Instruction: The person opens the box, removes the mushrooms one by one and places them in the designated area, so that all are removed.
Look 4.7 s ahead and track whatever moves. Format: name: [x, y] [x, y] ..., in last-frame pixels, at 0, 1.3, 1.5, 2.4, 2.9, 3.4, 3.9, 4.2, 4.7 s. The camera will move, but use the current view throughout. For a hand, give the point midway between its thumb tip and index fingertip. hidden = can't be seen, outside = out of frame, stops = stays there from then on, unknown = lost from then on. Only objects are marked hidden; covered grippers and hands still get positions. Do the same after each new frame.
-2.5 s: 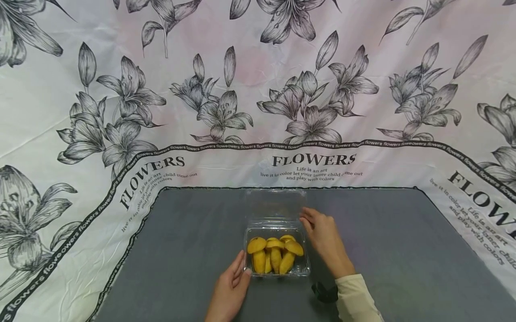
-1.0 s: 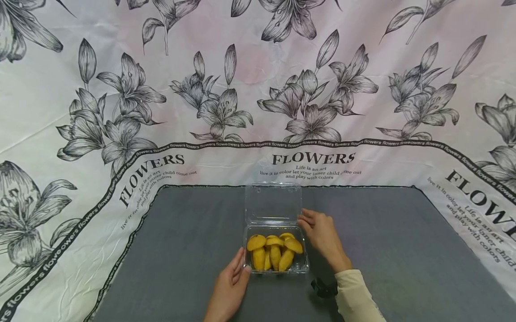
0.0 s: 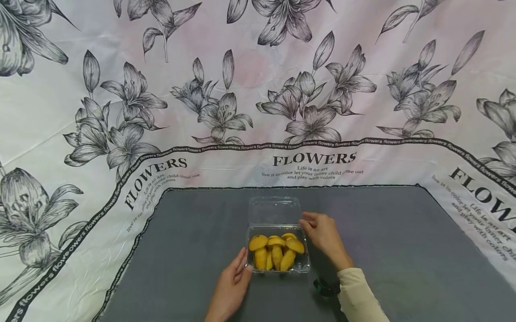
right hand: [305, 216] [305, 217] [304, 217] [300, 215] [300, 216] [303, 214] [298, 216] [290, 228] [292, 239]

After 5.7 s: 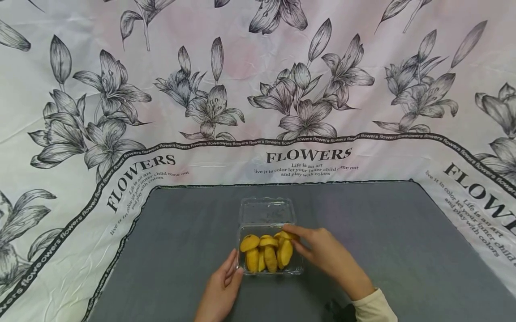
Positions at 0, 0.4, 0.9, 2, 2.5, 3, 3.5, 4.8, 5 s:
yellow mushroom: [287, 248] [299, 237] [308, 232] [307, 226] [308, 225] [309, 229] [309, 231] [303, 228] [303, 228]
right hand: [290, 235] [299, 224] [308, 217] [308, 216] [309, 214] [309, 217] [310, 219] [282, 233] [279, 238]

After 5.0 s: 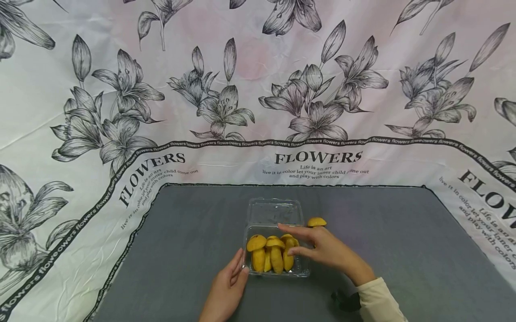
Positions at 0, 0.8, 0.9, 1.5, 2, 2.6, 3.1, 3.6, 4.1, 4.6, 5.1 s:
yellow mushroom: [276, 254] [276, 254] [276, 255] [276, 254] [283, 247] [298, 237] [311, 234] [328, 230] [337, 228] stops
right hand: [287, 239] [278, 243] [278, 242] [278, 240] [286, 232] [300, 222] [314, 219] [331, 213] [342, 213] stops

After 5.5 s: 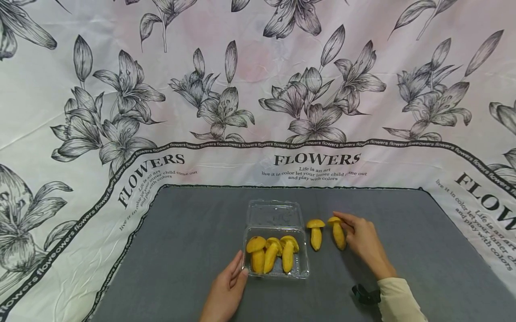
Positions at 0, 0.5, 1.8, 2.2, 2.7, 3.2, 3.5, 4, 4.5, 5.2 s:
right hand: [341, 217] [342, 216] [343, 217] [339, 212] [320, 210] [296, 212] [283, 214] [267, 230] [258, 242] [258, 243]

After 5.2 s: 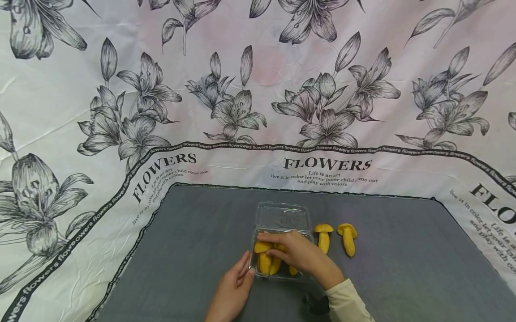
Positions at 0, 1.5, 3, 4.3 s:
yellow mushroom: [264, 256] [279, 246] [317, 236] [361, 240]
right hand: [266, 244] [284, 231] [324, 222] [365, 227]

